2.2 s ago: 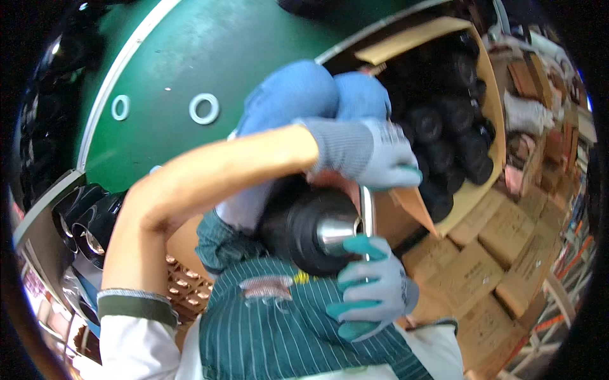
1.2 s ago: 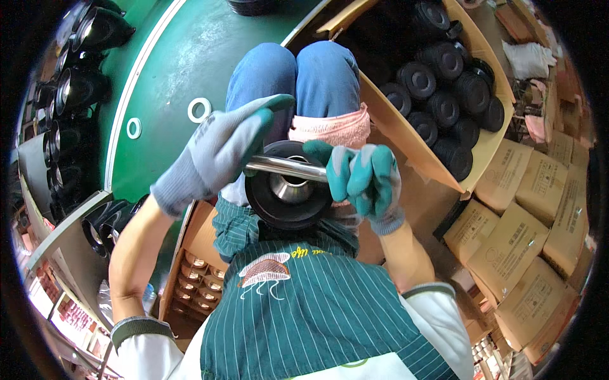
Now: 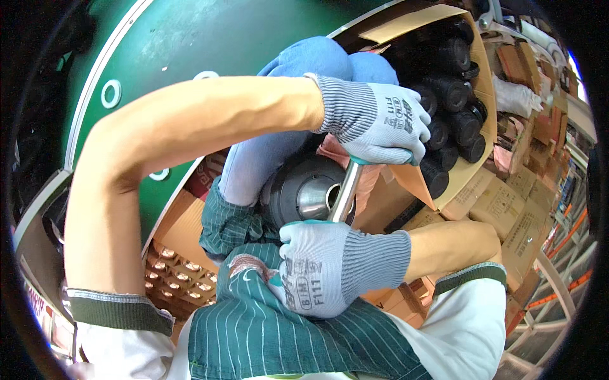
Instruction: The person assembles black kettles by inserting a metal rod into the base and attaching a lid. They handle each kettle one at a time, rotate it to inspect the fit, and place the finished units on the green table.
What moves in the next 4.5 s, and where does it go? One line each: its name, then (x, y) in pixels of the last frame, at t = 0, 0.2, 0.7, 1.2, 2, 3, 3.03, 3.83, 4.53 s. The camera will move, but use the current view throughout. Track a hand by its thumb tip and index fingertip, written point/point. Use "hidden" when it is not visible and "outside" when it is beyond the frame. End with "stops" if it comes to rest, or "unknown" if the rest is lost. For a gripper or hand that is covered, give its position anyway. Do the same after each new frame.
metal T-handle wrench: (341, 195) (359, 194) (124, 86) (128, 91) stops
black kettle: (300, 195) (300, 195) (308, 186) (261, 49) hidden hidden hidden hidden hidden
black kettle: hidden hidden hidden hidden hidden (187, 111) (182, 110) (211, 108) (232, 137)
round black threaded cap: hidden hidden outside outside outside outside outside (280, 80) (382, 143)
left hand: (410, 165)/(413, 158) (419, 149)/(398, 141) (122, 105)/(138, 110) (235, 153)/(148, 85) unknown
right hand: (293, 291)/(295, 278) (324, 301)/(312, 276) (313, 243)/(327, 181) (395, 29)/(332, 14) outside (270, 150)/(270, 71) (288, 114)/(272, 47) (290, 206)/(264, 50) (366, 253)/(391, 82)

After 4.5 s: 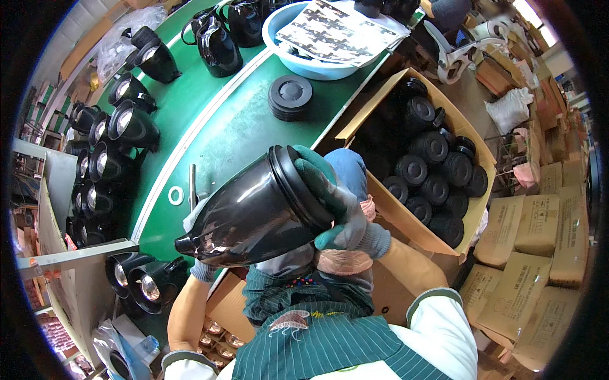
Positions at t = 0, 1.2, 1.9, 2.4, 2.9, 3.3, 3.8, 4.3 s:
metal T-handle wrench: (192, 185) (192, 185) (192, 185) (192, 185) (192, 185) (192, 185) (220, 181) (328, 229)
black kettle: (252, 211) (267, 249) (264, 237) (258, 244) (269, 249) (344, 228) (318, 258) (324, 277)
round black threaded cap: (303, 188) (306, 246) (332, 216) (334, 221) (329, 239) (362, 176) (316, 234) (317, 265)
left hand: (222, 212)/(219, 197) (280, 246)/(288, 225) (221, 227)/(216, 211) (225, 232)/(221, 206) (231, 226)/(218, 198) (300, 257)/(292, 229) (220, 198)/(217, 186) (309, 256)/(311, 226)
right hand: (317, 250)/(300, 162) (312, 299)/(283, 249) (324, 233)/(315, 188) (323, 214)/(307, 184) (341, 285)/(339, 201) (409, 188)/(372, 166) (338, 249)/(338, 197) (344, 184)/(319, 180)

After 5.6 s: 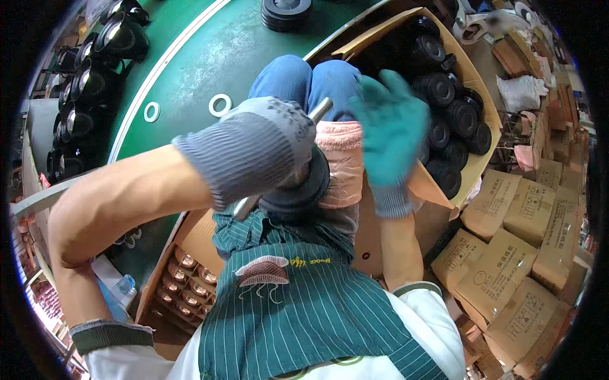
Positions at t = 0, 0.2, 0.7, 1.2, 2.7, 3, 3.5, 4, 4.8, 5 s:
metal T-handle wrench: (303, 142) (318, 122) (316, 178) (166, 116) stops
black kettle: (293, 201) (293, 201) (293, 201) (277, 185) outside stops
black kettle: outside outside outside outside hidden outside (202, 90) (216, 120) (205, 128) (207, 131)
round black threaded cap: (297, 185) (297, 185) (297, 185) (291, 160) hidden hidden hidden hidden hidden hidden
round black threaded cap: (286, 6) (286, 6) (286, 6) (286, 6) (286, 6) (286, 6) (286, 6) outside (256, 102) (269, 110)
left hand: (287, 166)/(279, 157) (325, 171)/(296, 138) (291, 187)/(301, 143) (184, 126)/(165, 119) unknown
right hand: (314, 137)/(295, 117) (317, 83)/(294, 92) (336, 165)/(350, 137) (290, 215)/(306, 143) (219, 40)/(214, 35) (182, 14)/outside (232, 118)/(242, 76) (258, 18)/outside (266, 180)/(226, 69) (279, 197)/(242, 79)

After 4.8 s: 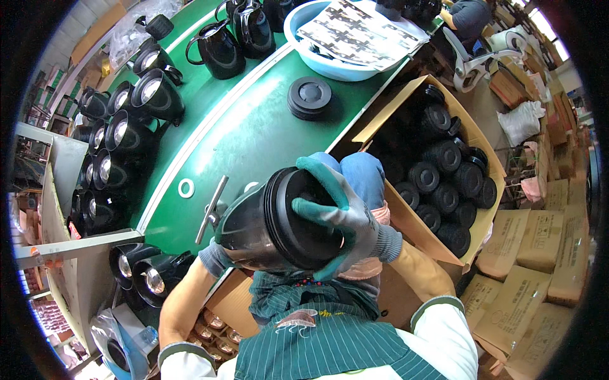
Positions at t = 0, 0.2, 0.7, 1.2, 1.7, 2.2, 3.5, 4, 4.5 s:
metal T-handle wrench: (212, 209) (212, 209) (212, 209) (212, 209) (212, 209) (212, 209) (212, 209) (285, 199) (351, 227)
black kettle: (259, 226) (264, 233) (263, 217) (280, 215) (268, 222) (265, 218) (362, 216) (318, 252) (323, 266)
round black threaded cap: (306, 218) (317, 225) (325, 206) (342, 199) (327, 218) (326, 210) (385, 179) (325, 236) (328, 253)
left hand: (280, 243)/(287, 203) (299, 248)/(309, 205) (244, 231)/(244, 209) (240, 208)/(239, 194) (258, 230)/(262, 200) (226, 212)/(231, 200) (293, 259)/(297, 225) (275, 217)/(272, 184) (341, 254)/(330, 219)
right hand: (313, 276)/(290, 204) (323, 288)/(305, 218) (324, 273)/(321, 178) (320, 224)/(327, 159) (317, 276)/(310, 198) (338, 229)/(336, 159) (402, 223)/(382, 179) (362, 248)/(349, 197) (363, 198)/(346, 185)

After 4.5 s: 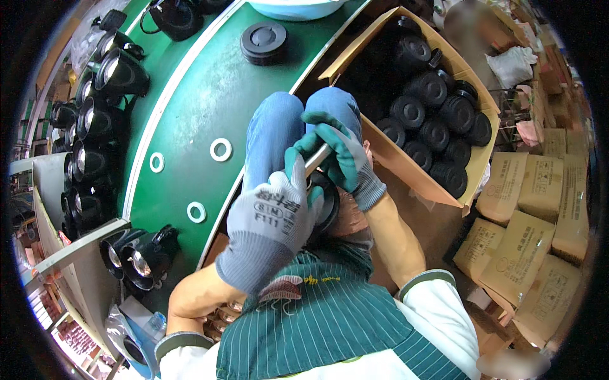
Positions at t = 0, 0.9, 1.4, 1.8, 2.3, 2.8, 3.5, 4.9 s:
metal T-handle wrench: (312, 163) (273, 184) (171, 156) (167, 152) stops
black kettle: (319, 217) (319, 217) (306, 210) (254, 116) (184, 27) (182, 11) stops
black kettle: (122, 74) (122, 74) (122, 74) (122, 74) (122, 74) (122, 62) (203, 158) (224, 185)
round black threaded cap: (322, 198) (322, 198) (303, 195) hidden hidden hidden hidden hidden
round black threaded cap: (264, 39) (264, 39) (264, 39) (264, 39) (264, 39) (264, 39) (264, 39) (264, 158)
left hand: (310, 199)/(291, 160) (330, 129)/(327, 125) (178, 166)/(173, 163) (226, 172)/(170, 143) (168, 40)/(152, 28) (128, 82)/(123, 66) (207, 193)/(195, 167) (219, 197)/(220, 179)
right hand: (328, 131)/(308, 120) (271, 293)/(255, 251) (309, 251)/(300, 200) (294, 55)/(270, 61) (197, 19)/(182, 25) (165, 48)/(173, 35) (234, 187)/(237, 144) (284, 220)/(263, 128)

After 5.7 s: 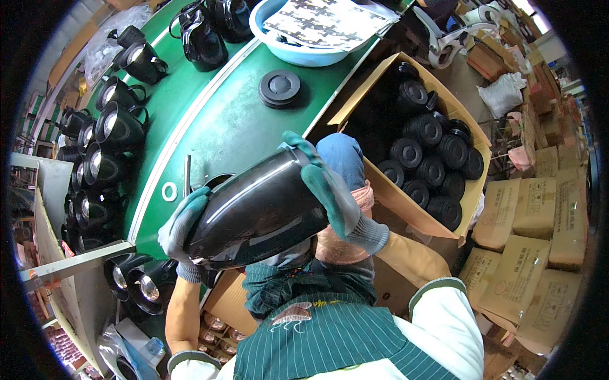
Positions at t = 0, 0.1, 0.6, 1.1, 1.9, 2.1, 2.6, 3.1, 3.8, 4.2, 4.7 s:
metal T-handle wrench: (187, 176) (187, 176) (187, 176) (187, 176) (187, 176) (187, 176) (187, 176) (259, 181) (322, 216) (303, 227) (182, 184)
black kettle: (255, 211) (252, 214) (245, 217) (249, 214) (240, 204) (253, 219) (337, 218) (314, 240) (331, 248) (331, 248) (305, 244)
round black threaded cap: (312, 180) (312, 184) (315, 198) (311, 203) (300, 184) (307, 213) (362, 176) (314, 222) (331, 238) (331, 238) (306, 231)
left hand: (206, 207)/(200, 190) (209, 209)/(203, 192) (198, 223)/(203, 212) (204, 213)/(206, 197) (200, 212)/(208, 197) (219, 212)/(220, 193) (265, 238)/(258, 201) (253, 202)/(247, 167) (322, 245)/(302, 204) (307, 184)/(323, 169) (194, 195)/(186, 191)
right hand: (304, 184)/(295, 138) (306, 198)/(296, 148) (307, 238)/(293, 153) (320, 231)/(308, 144) (312, 220)/(307, 165) (310, 241)/(300, 160) (360, 211)/(344, 161) (379, 193)/(336, 154) (329, 176)/(305, 175) (340, 292)/(324, 282) (316, 275)/(312, 230)

